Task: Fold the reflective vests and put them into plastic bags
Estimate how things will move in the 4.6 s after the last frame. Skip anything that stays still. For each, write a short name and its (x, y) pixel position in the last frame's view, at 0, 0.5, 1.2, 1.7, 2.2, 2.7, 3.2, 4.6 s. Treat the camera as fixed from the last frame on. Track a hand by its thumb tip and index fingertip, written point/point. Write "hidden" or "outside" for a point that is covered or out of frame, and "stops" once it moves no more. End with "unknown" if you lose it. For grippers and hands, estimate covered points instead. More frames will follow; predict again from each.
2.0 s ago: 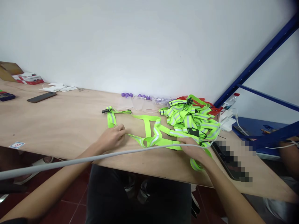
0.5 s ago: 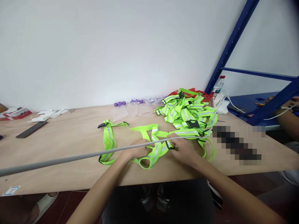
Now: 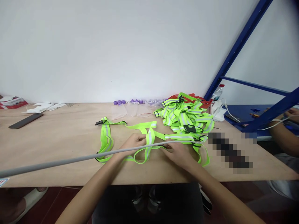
neon green reflective strap vest: (149, 140) (151, 143) (150, 146) (151, 147) (148, 147) (147, 145) (147, 144) (155, 148)
left hand: (150, 141)/(149, 147) (151, 146)/(155, 148) (146, 143)/(148, 139) (156, 149)/(155, 141) (152, 144)/(160, 143) (147, 138)/(151, 128) (150, 139)/(153, 133) (175, 116)/(172, 102)
right hand: (162, 147)/(166, 151) (159, 145)/(155, 149) (178, 152)/(173, 144) (169, 137)/(168, 136) (159, 134)/(162, 133) (157, 133)/(155, 133) (150, 140)/(149, 133) unknown

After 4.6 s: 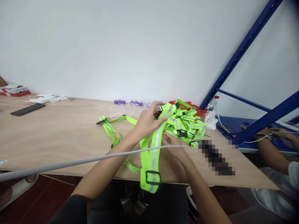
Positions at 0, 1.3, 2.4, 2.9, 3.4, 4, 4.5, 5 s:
neon green reflective strap vest: (147, 144) (148, 147) (148, 149) (147, 146) (151, 138) (154, 135) (153, 141) (148, 142)
left hand: (167, 118)/(166, 105) (170, 126)/(170, 126) (161, 128)/(155, 135) (159, 116)/(156, 117) (175, 93)/(166, 95) (161, 117)/(160, 110) (138, 164)/(149, 156) (120, 161)/(126, 159)

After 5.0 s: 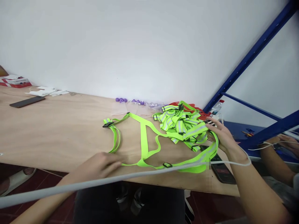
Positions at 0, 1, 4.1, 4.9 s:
neon green reflective strap vest: (149, 144) (145, 144) (134, 153) (140, 134)
left hand: (120, 163)/(126, 160) (110, 124)/(113, 122) (153, 144)/(161, 141) (126, 121)/(125, 118)
right hand: (205, 124)/(208, 117) (179, 149)/(176, 145) unknown

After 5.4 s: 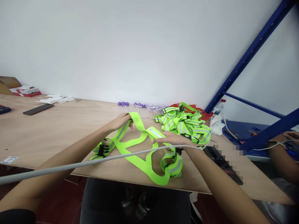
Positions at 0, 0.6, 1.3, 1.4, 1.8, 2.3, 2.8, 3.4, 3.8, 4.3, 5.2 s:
neon green reflective strap vest: (139, 146) (132, 147) (132, 145) (133, 143) (139, 135) (146, 120) (155, 116) (154, 131) (152, 131) (155, 133) (147, 118)
left hand: (135, 116)/(133, 123) (120, 130)/(120, 125) (121, 121)/(120, 120) (119, 115)/(119, 113) (118, 107)/(119, 101) (128, 74)/(127, 65) (140, 68)/(138, 78) (152, 79)/(136, 94) (153, 81)/(154, 85) (166, 89)/(167, 96) (173, 50)/(175, 60)
right hand: (155, 139)/(156, 143) (163, 132)/(157, 130) (157, 149)/(159, 153) (163, 139)/(163, 142) (198, 106)/(195, 109) (202, 75)/(195, 82) (200, 75)/(187, 81) (173, 76)/(168, 79) (173, 80)/(173, 94) (170, 86)/(168, 91) (150, 147)/(155, 149)

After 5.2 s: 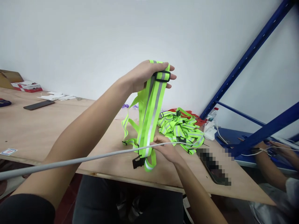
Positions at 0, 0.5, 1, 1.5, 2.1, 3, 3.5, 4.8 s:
neon green reflective strap vest: (148, 117) (148, 113) (152, 112) (153, 116) (157, 114) (156, 116) (155, 126) (159, 130)
left hand: (172, 63)/(173, 70) (167, 61)/(170, 69) (160, 48)/(169, 58) (169, 84)/(174, 74) (176, 77)/(184, 75) (172, 69)/(182, 63) (174, 78)/(175, 71) (179, 91)/(182, 91)
right hand: (148, 144)/(152, 146) (140, 155)/(141, 152) (161, 151)/(164, 146) (166, 149)/(169, 144) (135, 148)/(137, 147) (140, 159)/(138, 160) (153, 159)/(153, 156) (183, 110)/(178, 109)

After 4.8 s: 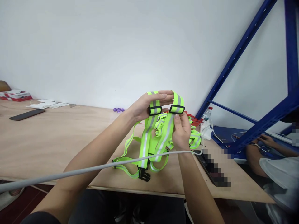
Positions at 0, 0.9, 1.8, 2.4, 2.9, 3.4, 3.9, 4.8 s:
neon green reflective strap vest: (153, 136) (152, 125) (145, 127) (143, 144) (147, 151) (146, 150) (146, 146) (143, 148)
left hand: (170, 96)/(174, 95) (171, 67)/(186, 73) (155, 47)/(165, 55) (145, 67)/(145, 70) (146, 100)/(147, 103) (141, 121)/(140, 121) (150, 193)/(158, 186) (133, 167)/(135, 162)
right hand: (176, 114)/(172, 112) (141, 150)/(142, 141) (139, 176)/(140, 187) unknown

